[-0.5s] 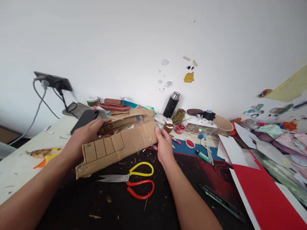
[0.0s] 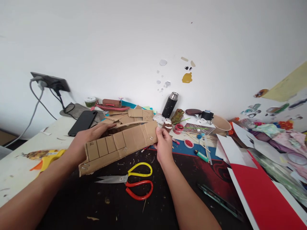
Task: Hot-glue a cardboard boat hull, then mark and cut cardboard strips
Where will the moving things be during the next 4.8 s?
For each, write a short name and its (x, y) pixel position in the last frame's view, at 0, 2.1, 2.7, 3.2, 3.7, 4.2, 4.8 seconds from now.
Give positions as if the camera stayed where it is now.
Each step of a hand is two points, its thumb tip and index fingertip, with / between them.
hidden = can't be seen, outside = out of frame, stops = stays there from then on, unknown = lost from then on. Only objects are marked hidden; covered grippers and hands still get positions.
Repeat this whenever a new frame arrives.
cardboard boat hull: (120, 144) hidden (135, 131) (130, 144) (127, 142) (123, 137) (121, 135)
right hand: (156, 126)/(156, 134) (158, 125)/(151, 132) (141, 137)/(134, 137) (146, 130)/(143, 142) (146, 130)/(139, 140) (132, 140)/(134, 146) (135, 136)/(136, 146)

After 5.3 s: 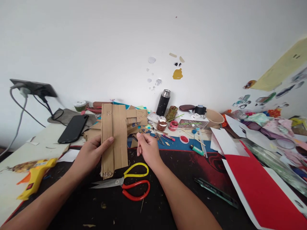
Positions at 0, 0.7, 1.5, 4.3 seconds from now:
cardboard boat hull: (114, 139) (115, 139) (105, 133) (71, 121)
left hand: (117, 137)/(116, 141) (118, 137)/(117, 141) (106, 130)/(106, 132) (68, 122)/(70, 128)
right hand: (136, 131)/(140, 146) (132, 136)/(135, 147) (129, 138)/(130, 138) (151, 132)/(153, 133)

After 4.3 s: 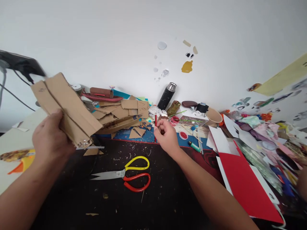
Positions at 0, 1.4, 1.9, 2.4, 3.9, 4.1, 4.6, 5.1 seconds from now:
cardboard boat hull: (67, 110) (131, 183) (128, 183) (125, 184) stops
red pencil: (156, 120) (175, 143) (185, 138) (181, 149) (171, 158) (168, 158) (161, 162) (170, 156)
left hand: (64, 110)/(65, 117) (138, 179)/(131, 183) unknown
right hand: (154, 128)/(157, 128) (161, 139)/(161, 140) (177, 130)/(173, 131) (169, 136)/(163, 142) (159, 147)/(155, 149) (157, 148)/(153, 151) (148, 154)/(146, 152) (157, 145)/(152, 146)

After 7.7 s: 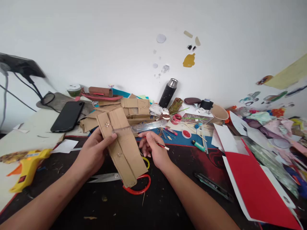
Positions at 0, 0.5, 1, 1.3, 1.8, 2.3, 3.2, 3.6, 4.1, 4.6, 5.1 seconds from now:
cardboard boat hull: (122, 146) (133, 147) (154, 135) (133, 149) (121, 149) (120, 147) (118, 147) (118, 149) (117, 149) (118, 149) (122, 153)
red pencil: (160, 145) (157, 138) (161, 142) (163, 144) (157, 147) (156, 149) stops
clear plastic ruler: (141, 128) (149, 128) (151, 131) (153, 132) (148, 135) (147, 136) (146, 137) (146, 137) (146, 137) (146, 137) (149, 137)
left hand: (121, 131)/(117, 125) (111, 123)/(115, 124) (64, 109)/(65, 103) (131, 141)/(135, 140) (124, 133)/(122, 130) (130, 143)/(122, 133) (125, 141)/(120, 133) (126, 140)/(120, 134) (125, 140)/(118, 133) (124, 139)/(119, 134) (126, 140)/(124, 135)
right hand: (147, 132)/(139, 137) (142, 125)/(139, 131) (166, 119)/(160, 122) (145, 129)/(140, 137) (139, 132)/(137, 144) (137, 134)/(138, 151) (133, 136)/(136, 153) (136, 135)/(138, 153) (136, 136)/(136, 154) (137, 136)/(135, 150) (135, 137)/(133, 146)

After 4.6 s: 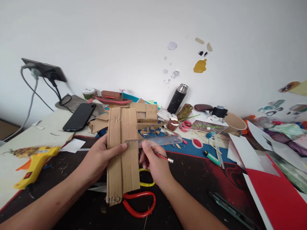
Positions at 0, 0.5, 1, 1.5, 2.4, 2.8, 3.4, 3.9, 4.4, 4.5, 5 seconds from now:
cardboard boat hull: (123, 153) (127, 159) (135, 151) (122, 133) (113, 128) (112, 127) (118, 128) (117, 125) stops
red pencil: (163, 157) (163, 157) (168, 153) (164, 156) (159, 162) (158, 163) (160, 158) (159, 161) stops
clear plastic ruler: (153, 142) (156, 142) (162, 139) (158, 140) (152, 144) stops
left hand: (130, 142)/(125, 137) (132, 143)/(130, 139) (139, 159)/(138, 146) (129, 135)/(126, 131) (119, 126)/(117, 125) (117, 126)/(115, 122) (128, 140)/(126, 130) (130, 147)/(123, 132) (128, 145)/(122, 130) (128, 145)/(122, 130) (126, 138)/(124, 129)
right hand: (143, 140)/(141, 156) (141, 141)/(139, 151) (147, 137)/(144, 145) (144, 139)/(139, 145) (135, 145)/(137, 161) (133, 146)/(136, 163) (135, 145)/(139, 161) (136, 145)/(138, 159) (134, 147)/(135, 157) stops

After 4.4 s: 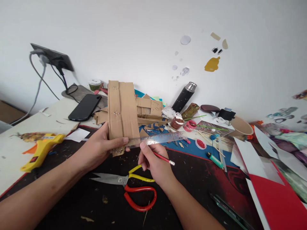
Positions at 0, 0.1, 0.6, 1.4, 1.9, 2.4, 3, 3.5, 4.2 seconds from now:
left hand: (134, 139)/(128, 124) (134, 138)/(128, 123) (133, 132)/(130, 122) (131, 130)/(129, 120) (132, 129)/(128, 120) (131, 129)/(127, 118) (131, 129)/(126, 116) (130, 128)/(127, 121) (130, 130)/(126, 118)

